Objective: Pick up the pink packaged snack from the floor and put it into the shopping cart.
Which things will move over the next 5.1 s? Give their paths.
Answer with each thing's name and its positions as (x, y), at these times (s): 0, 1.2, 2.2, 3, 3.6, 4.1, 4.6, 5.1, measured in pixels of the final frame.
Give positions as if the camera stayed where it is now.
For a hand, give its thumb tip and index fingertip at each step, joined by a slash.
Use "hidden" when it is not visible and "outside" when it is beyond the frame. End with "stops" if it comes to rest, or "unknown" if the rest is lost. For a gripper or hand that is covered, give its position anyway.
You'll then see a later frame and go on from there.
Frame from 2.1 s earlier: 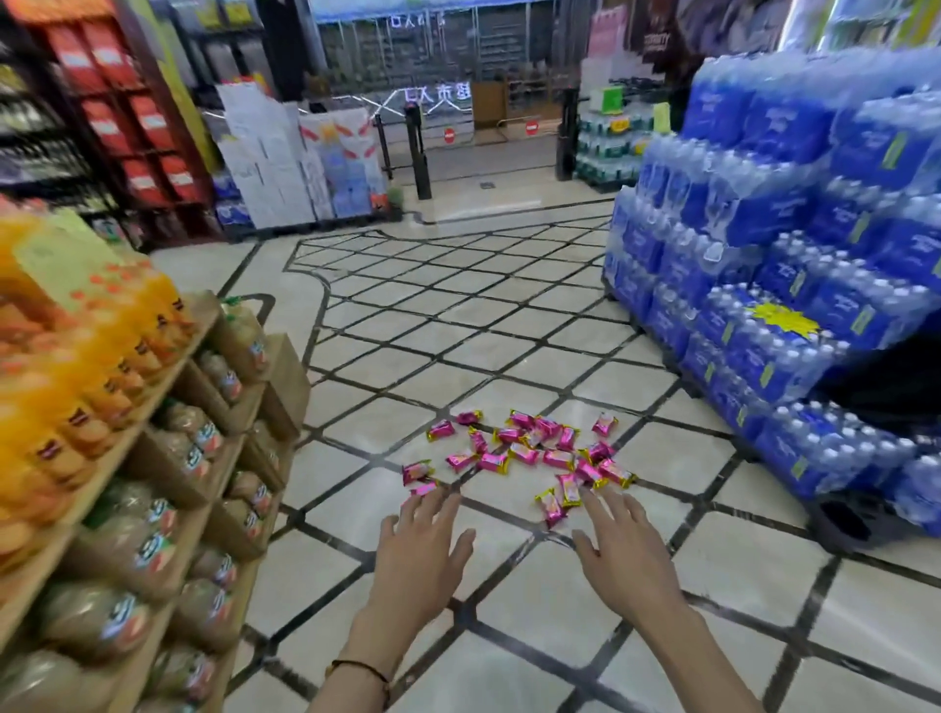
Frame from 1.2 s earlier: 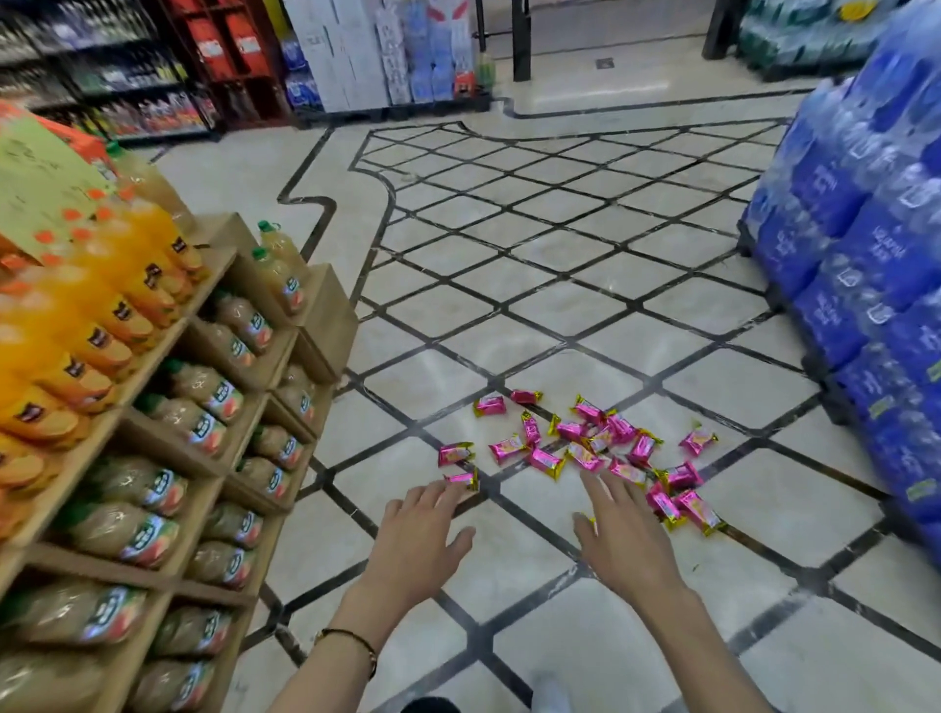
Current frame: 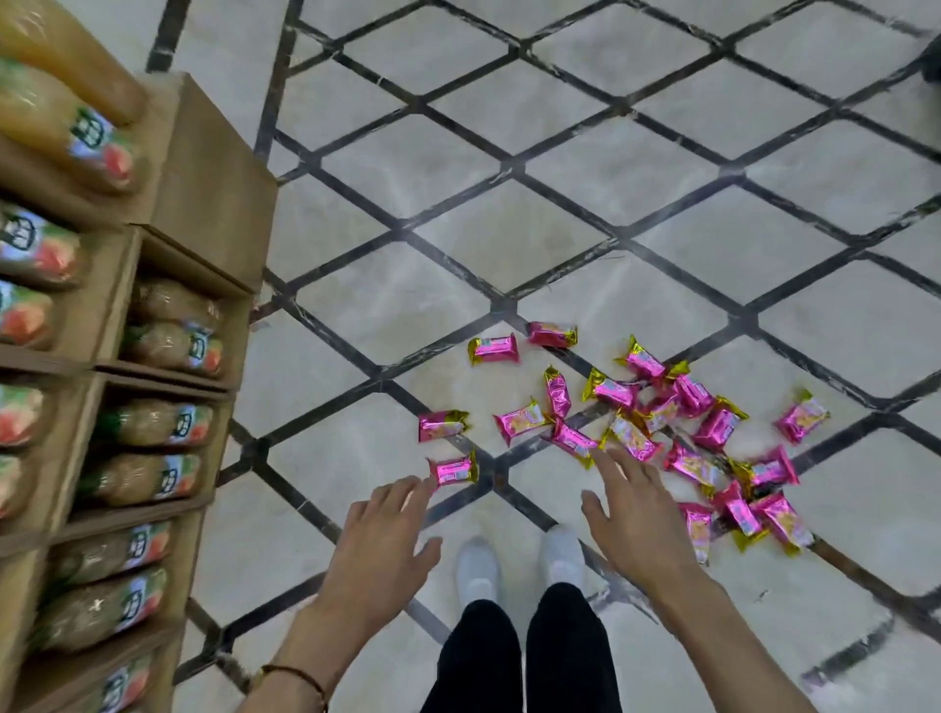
pink and gold snack packet: (453, 470) (455, 469) (374, 433) hidden hidden hidden hidden hidden
pink and gold snack packet: (575, 442) (564, 441) (610, 406) hidden hidden hidden hidden hidden
left hand: (439, 529)/(437, 472) (455, 489)/(458, 456) (399, 445)/(338, 356) unknown
right hand: (588, 494)/(592, 452) (569, 458)/(559, 430) (598, 444)/(606, 348) unknown

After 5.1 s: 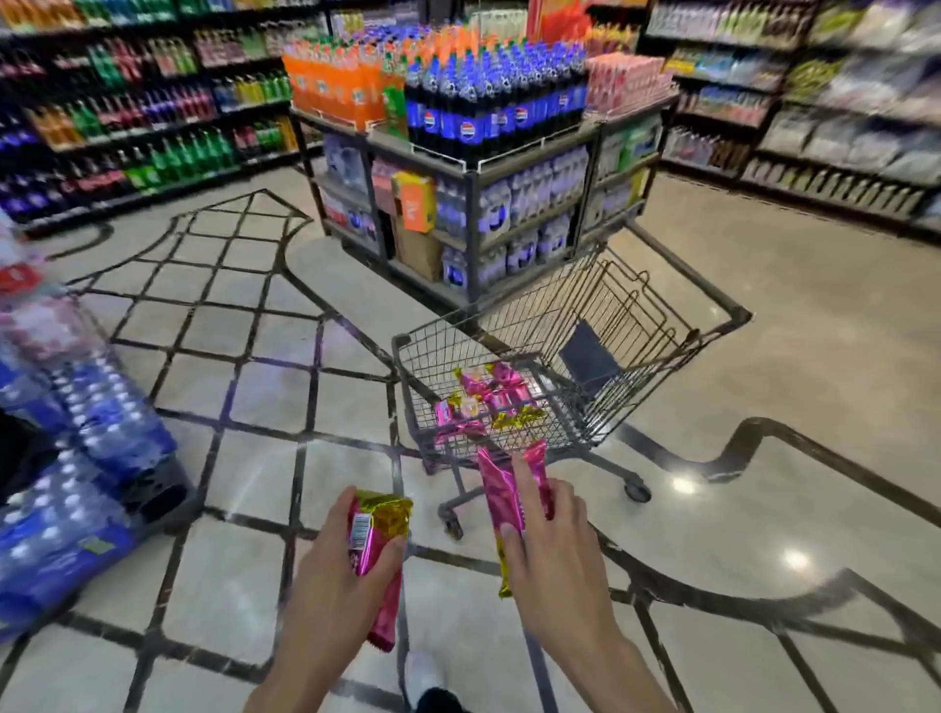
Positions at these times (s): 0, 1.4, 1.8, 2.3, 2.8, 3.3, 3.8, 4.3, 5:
pink and gold snack packet: (379, 556) (496, 306) (489, 355) (486, 392) (491, 375) hidden hidden hidden hidden
pink and gold snack packet: (515, 503) (558, 317) (543, 354) (537, 385) (537, 373) (534, 321) hidden hidden hidden
left hand: (400, 532)/(352, 482) (508, 306)/(481, 290) (503, 349)/(477, 349) (498, 388)/(470, 383) (497, 373)/(477, 369) (493, 322)/(483, 319) (481, 302)/(464, 302) (465, 314)/(440, 323) (473, 634)/(440, 682)
right hand: (505, 521)/(526, 451) (556, 319)/(554, 302) (541, 356)/(541, 343) (536, 391)/(537, 376) (539, 376)/(541, 365) (535, 314)/(535, 313) (518, 286)/(514, 287) (506, 286)/(486, 286) (443, 514)/(396, 522)

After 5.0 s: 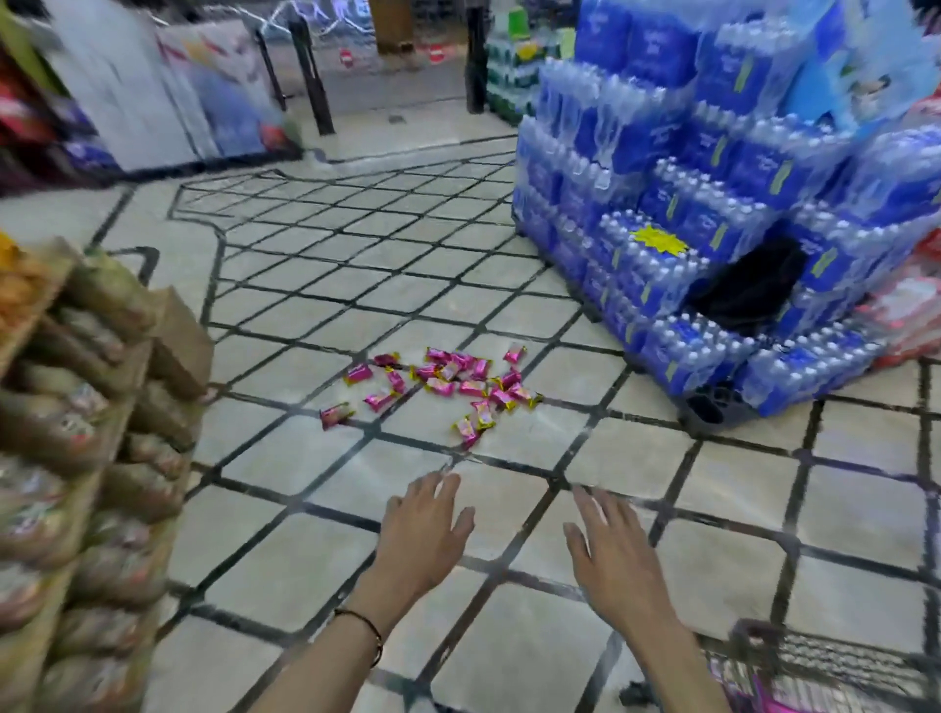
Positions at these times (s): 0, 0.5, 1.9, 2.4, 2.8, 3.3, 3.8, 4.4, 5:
pink and gold snack packet: (337, 416) (337, 416) (337, 416) (337, 416) (337, 416) (337, 416) (335, 404) (289, 322) (250, 220)
pink and gold snack packet: (381, 400) (381, 400) (381, 400) (381, 400) (381, 400) (381, 400) (374, 394) (341, 307) (308, 204)
left hand: (468, 505)/(457, 477) (295, 452)/(292, 441) (263, 295)/(261, 291) (282, 341)/(283, 331) (313, 416)/(316, 406) (338, 424)/(341, 403) (335, 410)/(329, 394) (297, 325)/(283, 308) (259, 221)/(238, 203)
right hand: (571, 523)/(578, 483) (380, 439)/(384, 406) (310, 281)/(312, 276) (328, 312)/(328, 308) (366, 384)/(362, 377) (383, 407)/(369, 391) (378, 401)/(376, 388) (340, 314)/(340, 295) (302, 206)/(314, 191)

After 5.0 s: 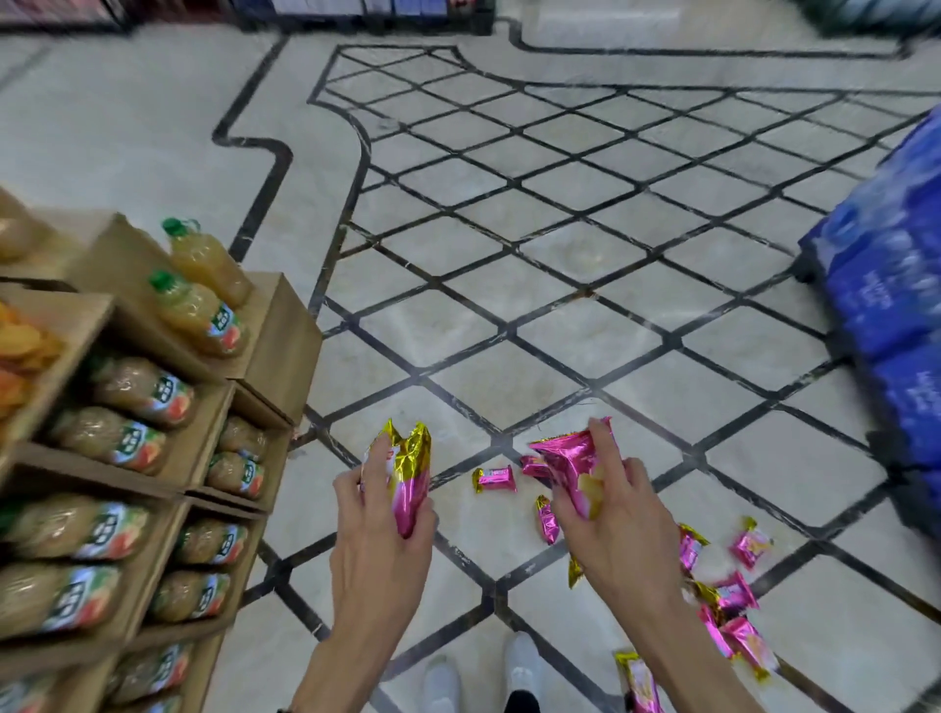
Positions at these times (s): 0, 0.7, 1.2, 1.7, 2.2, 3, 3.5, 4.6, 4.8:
pink and gold snack packet: (407, 479) (432, 423) (621, 518) outside hidden hidden hidden hidden hidden
pink and gold snack packet: (576, 473) (717, 499) outside hidden hidden hidden hidden hidden hidden
left hand: (429, 500)/(387, 436) (457, 448)/(412, 350) (645, 568)/(645, 444) unknown
right hand: (556, 480)/(599, 420) (688, 493)/(773, 424) outside unknown

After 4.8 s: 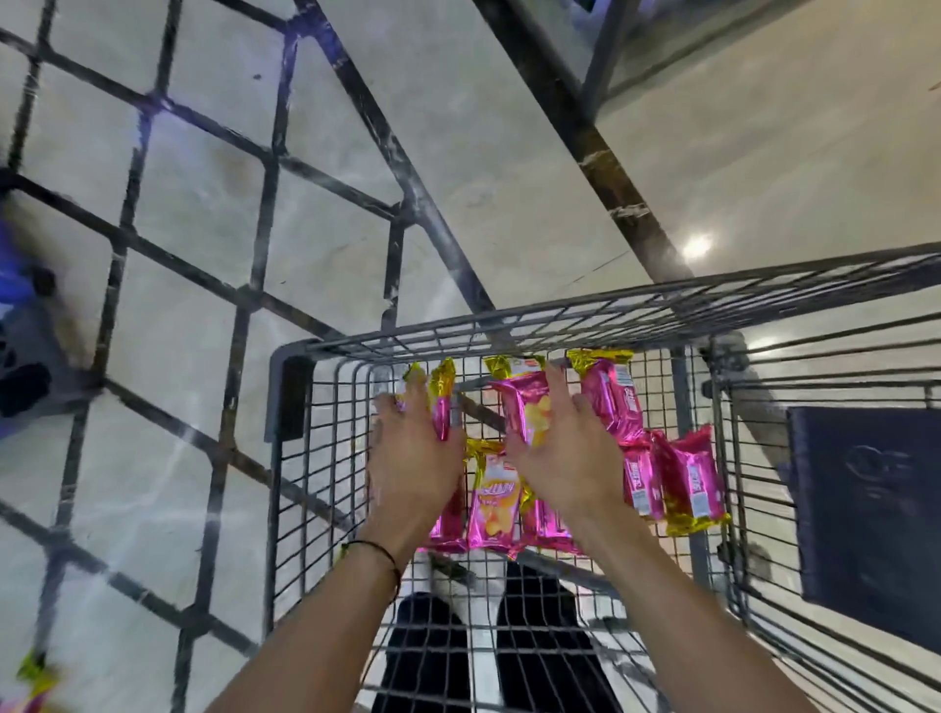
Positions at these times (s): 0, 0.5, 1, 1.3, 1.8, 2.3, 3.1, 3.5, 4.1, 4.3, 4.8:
pink and gold snack packet: (435, 404) (433, 405) (413, 411) (413, 411) (413, 411) hidden hidden hidden hidden hidden hidden
pink and gold snack packet: (529, 410) (539, 396) (591, 412) (591, 412) hidden hidden hidden hidden hidden hidden hidden
left hand: (458, 415)/(418, 373) (456, 411)/(410, 370) (438, 487)/(403, 428) (372, 581)/(347, 470) outside unknown
right hand: (510, 432)/(554, 357) (510, 415)/(563, 358) (523, 465)/(575, 392) (523, 556)/(592, 432) unknown

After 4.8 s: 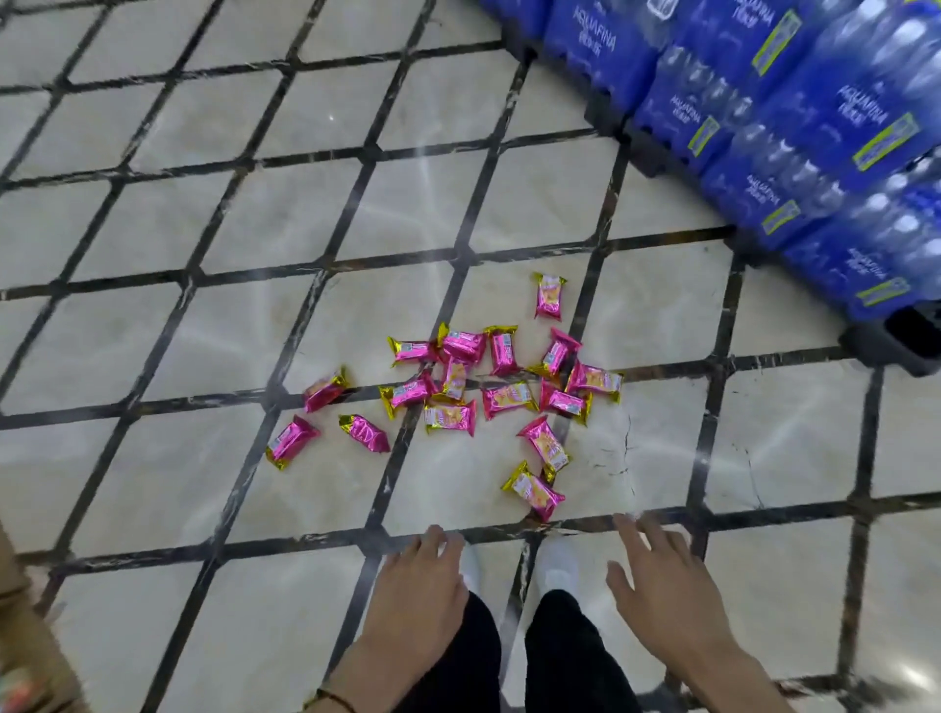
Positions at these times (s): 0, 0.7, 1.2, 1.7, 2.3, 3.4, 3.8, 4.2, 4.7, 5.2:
pink and gold snack packet: (534, 491) (534, 491) (516, 495) (497, 481) (545, 383) hidden hidden hidden hidden hidden
pink and gold snack packet: (545, 444) (545, 444) (536, 436) (559, 444) (741, 413) hidden hidden hidden hidden hidden
left hand: (457, 568)/(462, 535) (520, 507)/(541, 491) (508, 496)/(518, 486) (493, 498)/(493, 467) (570, 406)/(534, 343) unknown
right hand: (610, 565)/(614, 519) (551, 463)/(562, 443) (526, 449)/(547, 423) (550, 457)/(570, 435) (709, 428)/(774, 391) unknown

